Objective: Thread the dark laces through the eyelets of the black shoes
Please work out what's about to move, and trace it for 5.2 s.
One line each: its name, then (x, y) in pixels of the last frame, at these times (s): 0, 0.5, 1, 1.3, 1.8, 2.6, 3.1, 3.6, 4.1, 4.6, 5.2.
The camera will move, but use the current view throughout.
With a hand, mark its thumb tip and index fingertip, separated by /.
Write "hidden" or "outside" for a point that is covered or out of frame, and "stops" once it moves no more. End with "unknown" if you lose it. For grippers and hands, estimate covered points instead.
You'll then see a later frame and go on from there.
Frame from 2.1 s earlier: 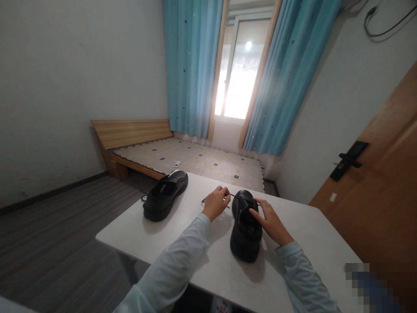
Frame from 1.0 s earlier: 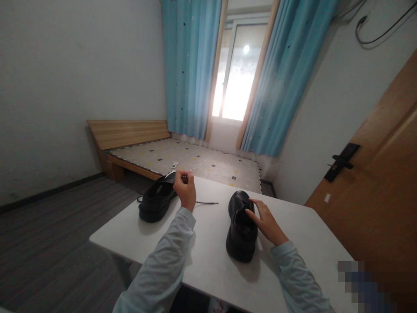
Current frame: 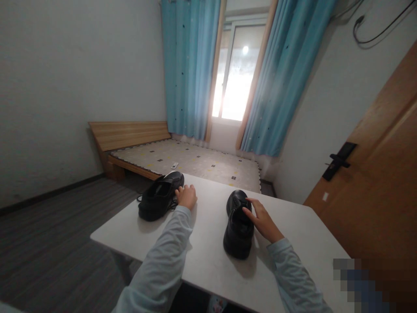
dark shoelace: (175, 203) (183, 204) stops
gray insole: hidden hidden hidden hidden hidden hidden hidden hidden hidden (248, 217) (238, 184)
left hand: (194, 196)/(193, 191) (241, 212)/(244, 216) (246, 224)/(248, 221) (250, 224)/(248, 222) (249, 228)/(248, 225) (250, 214)/(249, 214) (250, 217)/(249, 216) (248, 215)/(249, 212) (256, 214)/(255, 215) (254, 208)/(252, 207) (240, 154)/(238, 154)
right hand: (244, 208)/(244, 199) (249, 207)/(244, 201) (252, 209)/(248, 202) (254, 209)/(250, 204) (254, 209)/(251, 204) (253, 208)/(250, 204) (253, 208)/(250, 203) stops

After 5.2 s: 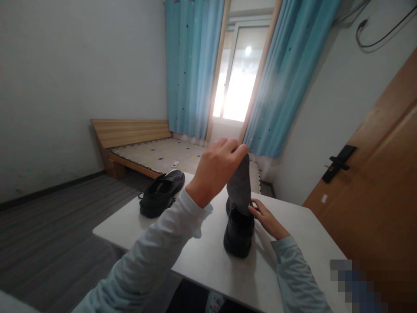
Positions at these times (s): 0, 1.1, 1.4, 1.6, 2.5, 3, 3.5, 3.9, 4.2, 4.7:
black shoe: (239, 225) (238, 223) (239, 223) (239, 222) (241, 219) (230, 207) (198, 197) (189, 199) stops
gray insole: (239, 183) (192, 202) (191, 200) (193, 201) (193, 204) stops
left hand: (242, 154)/(240, 154) (183, 214)/(188, 210) (183, 220)/(192, 213) (193, 220)/(197, 213) (247, 247)/(248, 235) (225, 229)/(231, 222) (192, 214)/(199, 207) (183, 212)/(189, 203) (178, 212)/(186, 202) (216, 221)/(218, 220)

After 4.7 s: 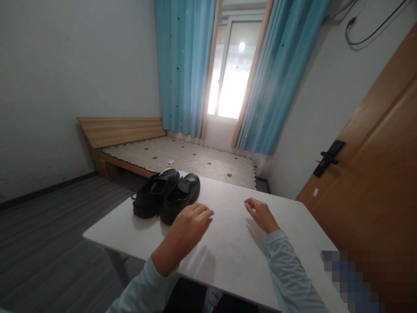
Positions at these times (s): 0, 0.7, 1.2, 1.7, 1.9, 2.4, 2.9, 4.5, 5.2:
black shoe: (181, 198) (181, 198) (181, 198) (188, 199) (188, 199) (191, 199) (223, 202) (236, 216) (236, 214)
left hand: (210, 219)/(212, 218) (231, 238)/(233, 239) (191, 204)/(190, 192) (184, 210)/(183, 199) (183, 210)/(184, 200) (195, 199)/(197, 193) (227, 215)/(229, 209) (236, 212)/(233, 204) unknown
right hand: (246, 204)/(244, 205) (243, 211)/(240, 213) (245, 213)/(241, 215) (246, 213)/(240, 213) (246, 214)/(240, 213) (246, 213)/(241, 213) (249, 209)/(244, 208) (244, 203)/(244, 198) (242, 206)/(237, 210)

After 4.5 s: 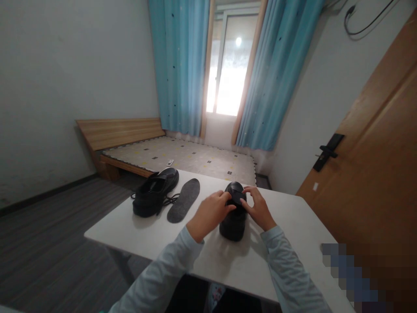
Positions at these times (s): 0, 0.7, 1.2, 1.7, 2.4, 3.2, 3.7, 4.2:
gray insole: (184, 201) (188, 200) (190, 200) (191, 201) (193, 204) (233, 238) (243, 226) (245, 228)
right hand: (242, 199)/(242, 194) (240, 202)/(235, 206) (241, 202)/(233, 200) (243, 201)/(234, 194) (246, 202)/(236, 192) (246, 198)/(237, 193) (251, 195)/(239, 191) (252, 195)/(240, 191)

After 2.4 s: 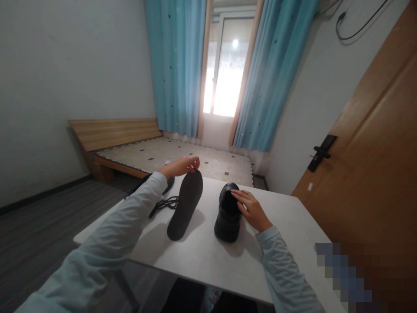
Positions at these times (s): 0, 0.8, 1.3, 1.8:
gray insole: (186, 205) (224, 240) (236, 227) (237, 229)
left hand: (194, 171)/(197, 169) (226, 188)/(230, 194) (229, 199)/(229, 203) (237, 203)/(231, 203)
right hand: (239, 202)/(229, 193) (239, 199)/(230, 193) (244, 195)/(232, 191) (245, 195)/(233, 192)

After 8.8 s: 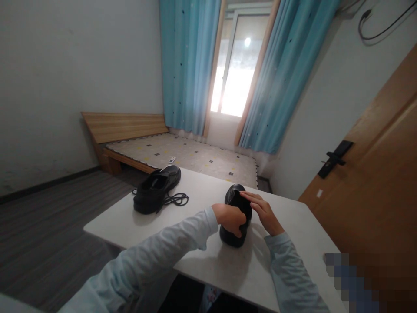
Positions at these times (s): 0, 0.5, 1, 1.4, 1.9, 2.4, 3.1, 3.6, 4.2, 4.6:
dark shoelace: (177, 200) (177, 200) (182, 203) (182, 202) (190, 199) (209, 207) (206, 204) stops
left hand: (241, 237)/(236, 227) (243, 214)/(242, 213) (193, 195)/(192, 193) (188, 198)/(190, 196) (197, 188)/(197, 187) (226, 172)/(226, 168) (237, 191)/(238, 190) (234, 194)/(233, 193) stops
right hand: (250, 202)/(241, 193) (249, 202)/(241, 195) (246, 203)/(242, 192) (248, 203)/(241, 199) (247, 206)/(241, 206) (248, 209)/(241, 210) (243, 204)/(237, 193) (241, 203)/(236, 200) (242, 195)/(239, 192) (242, 194)/(238, 194)

